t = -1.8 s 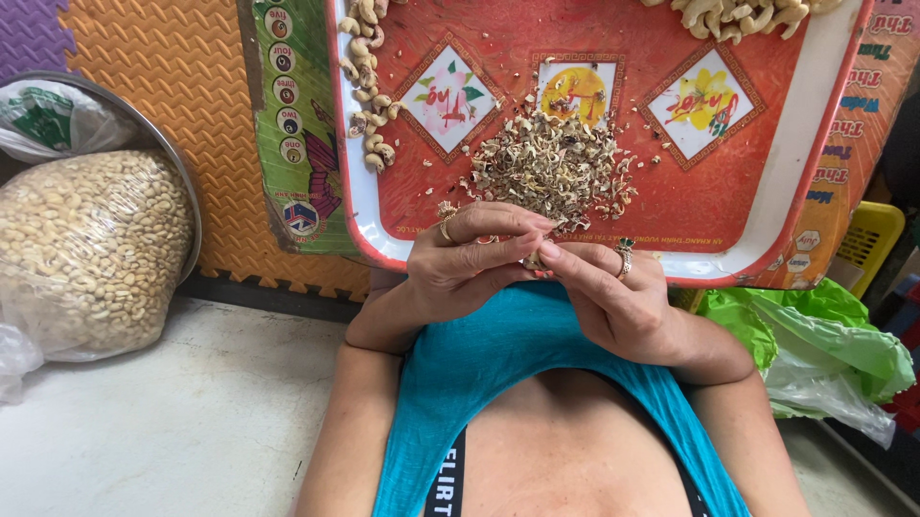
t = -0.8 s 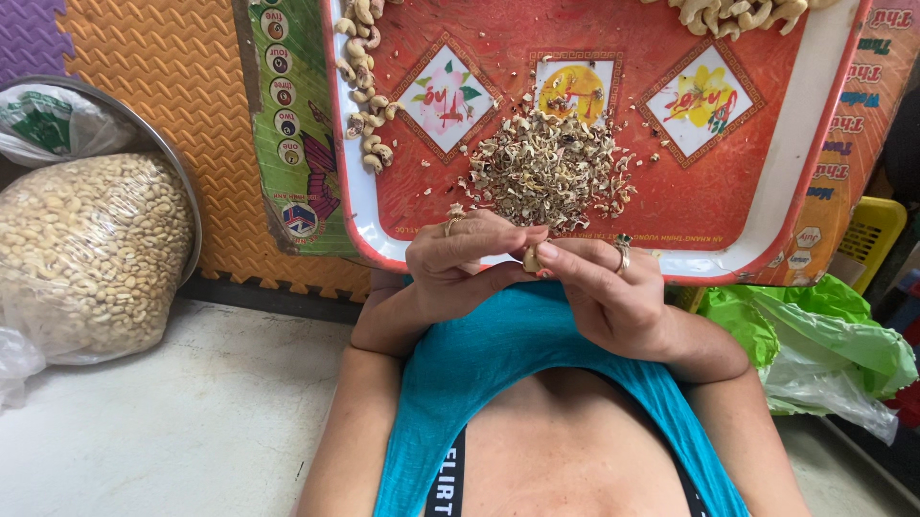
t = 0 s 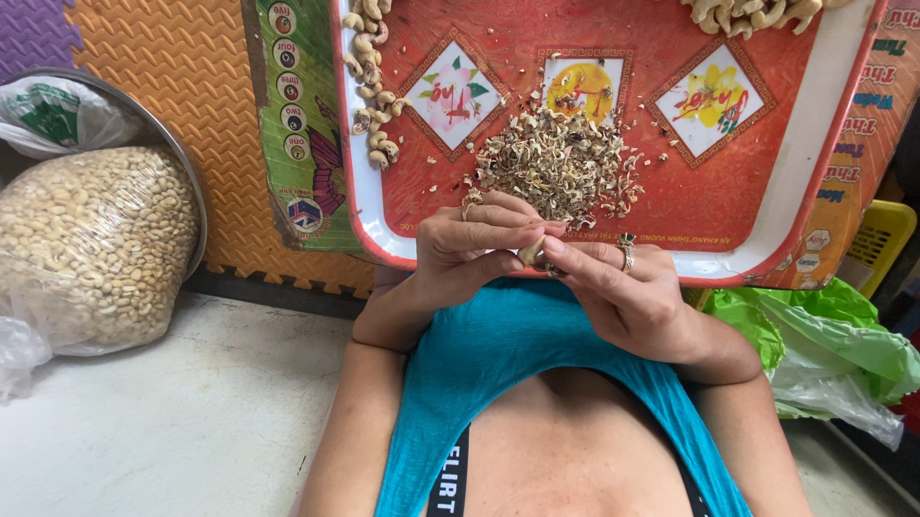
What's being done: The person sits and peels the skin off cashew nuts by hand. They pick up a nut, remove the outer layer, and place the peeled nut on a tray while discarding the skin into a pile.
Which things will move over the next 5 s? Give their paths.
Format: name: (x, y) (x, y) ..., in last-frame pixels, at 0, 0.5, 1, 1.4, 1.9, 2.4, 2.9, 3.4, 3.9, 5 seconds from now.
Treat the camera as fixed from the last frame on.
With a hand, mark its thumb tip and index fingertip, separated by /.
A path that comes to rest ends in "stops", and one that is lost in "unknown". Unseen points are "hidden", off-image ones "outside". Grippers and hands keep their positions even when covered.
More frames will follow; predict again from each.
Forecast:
left hand: (527, 269)/(540, 233) (537, 278)/(538, 247) (516, 259)/(529, 222) (515, 246)/(543, 215) (523, 259)/(538, 229) (536, 272)/(533, 241) (534, 256)/(529, 221) (539, 257)/(528, 230) (545, 257)/(535, 232) (531, 255)/(534, 210)
right hand: (559, 269)/(537, 240) (561, 263)/(532, 247) (586, 257)/(569, 232) (566, 267)/(561, 227) (561, 264)/(545, 237) (564, 253)/(536, 240) (568, 255)/(547, 235) (567, 250)/(543, 234) (573, 246)/(550, 227) (567, 268)/(557, 225)

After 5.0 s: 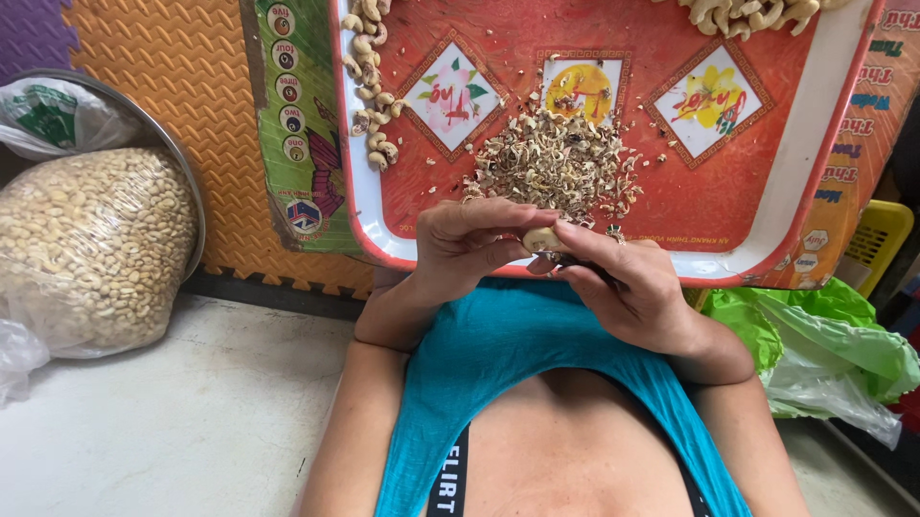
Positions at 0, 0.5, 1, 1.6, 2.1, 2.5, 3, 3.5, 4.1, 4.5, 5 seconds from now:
cashew nut: (540, 238) (536, 245) (536, 236) (531, 231) (537, 225) (537, 230) (540, 224) (537, 235) (536, 232) (536, 229) (537, 214)
small dark peeling knife: (561, 258) (557, 258) hidden hidden hidden (575, 244) (559, 242) (558, 249) (569, 239) (576, 232) (585, 223)
left hand: (529, 256)/(533, 211) (524, 260)/(524, 225) (529, 258)/(519, 224) (535, 254)/(516, 223) (532, 245)/(523, 215) (522, 235)/(528, 213) (532, 243)/(531, 207) (529, 254)/(526, 218) (535, 252)/(523, 225) (540, 250)/(524, 226) (528, 228)/(528, 194)
right hand: (566, 268)/(556, 225) (566, 266)/(551, 230) (570, 251)/(556, 226) (578, 246)/(545, 220) (586, 230)/(568, 199) (580, 251)/(566, 201) (571, 254)/(553, 216) (573, 248)/(549, 221) (582, 248)/(550, 220) (583, 238)/(544, 212) (593, 230)/(581, 176)

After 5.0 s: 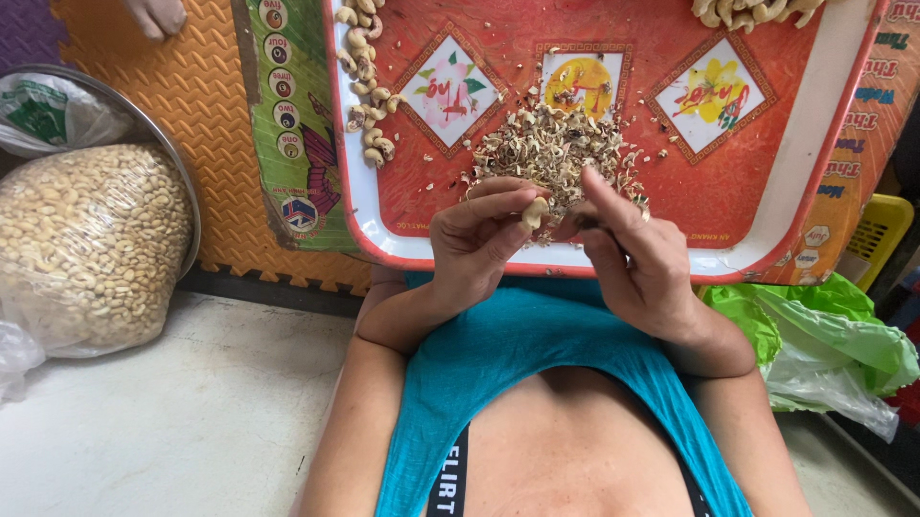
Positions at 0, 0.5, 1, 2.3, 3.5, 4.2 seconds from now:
small dark peeling knife: (584, 223) (565, 235) hidden hidden hidden hidden
left hand: (527, 226)/(526, 193) (534, 244)/(524, 200) (541, 240)/(523, 186) (529, 240)/(531, 203) (526, 236)/(530, 197) (533, 243)/(534, 205)
right hand: (592, 229)/(580, 175) (580, 239)/(551, 202) (580, 224)/(545, 197) (584, 237)/(546, 209) (585, 234)/(540, 208) (585, 227)/(541, 196)

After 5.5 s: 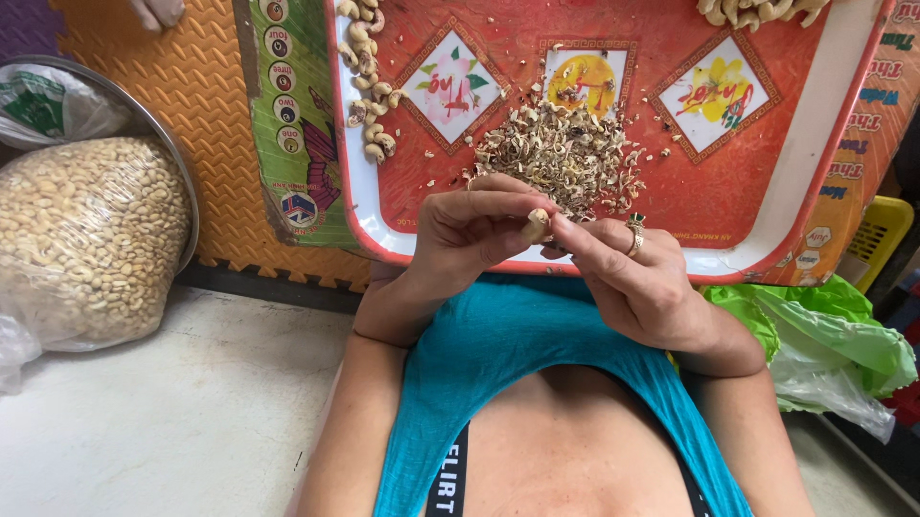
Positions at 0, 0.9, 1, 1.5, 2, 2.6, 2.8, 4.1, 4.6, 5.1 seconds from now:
cashew nut: (536, 224) (533, 220) (532, 220) (538, 229) (546, 230) (549, 237) (553, 242) (531, 231) (537, 232) (545, 242)
left hand: (531, 234)/(539, 198) (532, 240)/(529, 208) (532, 240)/(528, 209) (534, 249)/(533, 216) (538, 256)/(541, 223) (536, 252)/(550, 233) (538, 249)/(553, 230) (537, 251)/(534, 218) (539, 257)/(533, 212) (539, 261)/(544, 224)

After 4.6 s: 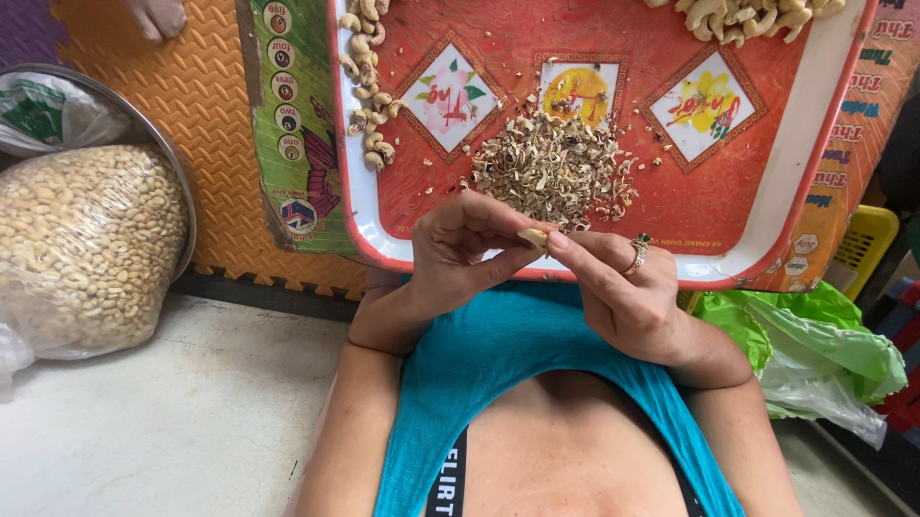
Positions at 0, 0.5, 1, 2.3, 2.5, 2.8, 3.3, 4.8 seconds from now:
cashew nut: (533, 238) (542, 248) (546, 249) (541, 234) (541, 237) (542, 244) (543, 256) hidden
small dark peeling knife: hidden hidden hidden (561, 256) (559, 254) (565, 257) (574, 262) (593, 235)
left hand: (536, 263)/(530, 219) (536, 267)/(541, 230) (536, 264)/(549, 229) (536, 252)/(524, 241) (541, 258)/(525, 251) (549, 265)/(529, 263) (542, 266)/(526, 252) (394, 4)/outside
right hand: (582, 255)/(549, 234) (583, 258)/(551, 235) (584, 257)/(555, 238) (568, 263)/(552, 227) (571, 259)/(553, 227) (574, 258)/(552, 231) (586, 275)/(563, 244) (583, 249)/(577, 204)

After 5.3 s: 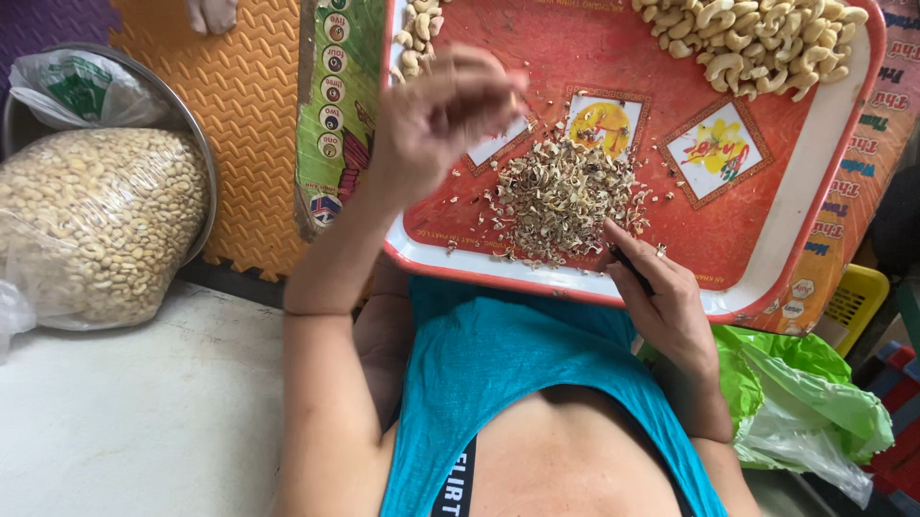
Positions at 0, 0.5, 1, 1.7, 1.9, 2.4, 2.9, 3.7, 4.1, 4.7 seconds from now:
cashew nut: (515, 103) (568, 238) (568, 254) (568, 243) (566, 246) (567, 255) (572, 252) (564, 243) (563, 241) (561, 257)
small dark peeling knife: (627, 264) (597, 279) (586, 275) (587, 265) (582, 268) (583, 267) (585, 265) (587, 261) hidden hidden
left hand: (514, 111)/(521, 89) (557, 255)/(565, 222) (567, 273)/(565, 241) (559, 254)/(556, 231) (560, 261)/(554, 246) (561, 264)/(557, 250) (564, 259)/(562, 252) (560, 248)/(546, 233) (557, 251)/(539, 240) (554, 268)/(538, 268)
right hand: (613, 269)/(609, 224) (597, 288)/(588, 245) (578, 287)/(567, 246) (584, 277)/(574, 237) (582, 276)/(570, 239) (581, 274)/(572, 246) (580, 273)/(575, 242) (584, 273)/(582, 227) (581, 273)/(572, 236) (580, 277)/(565, 255)

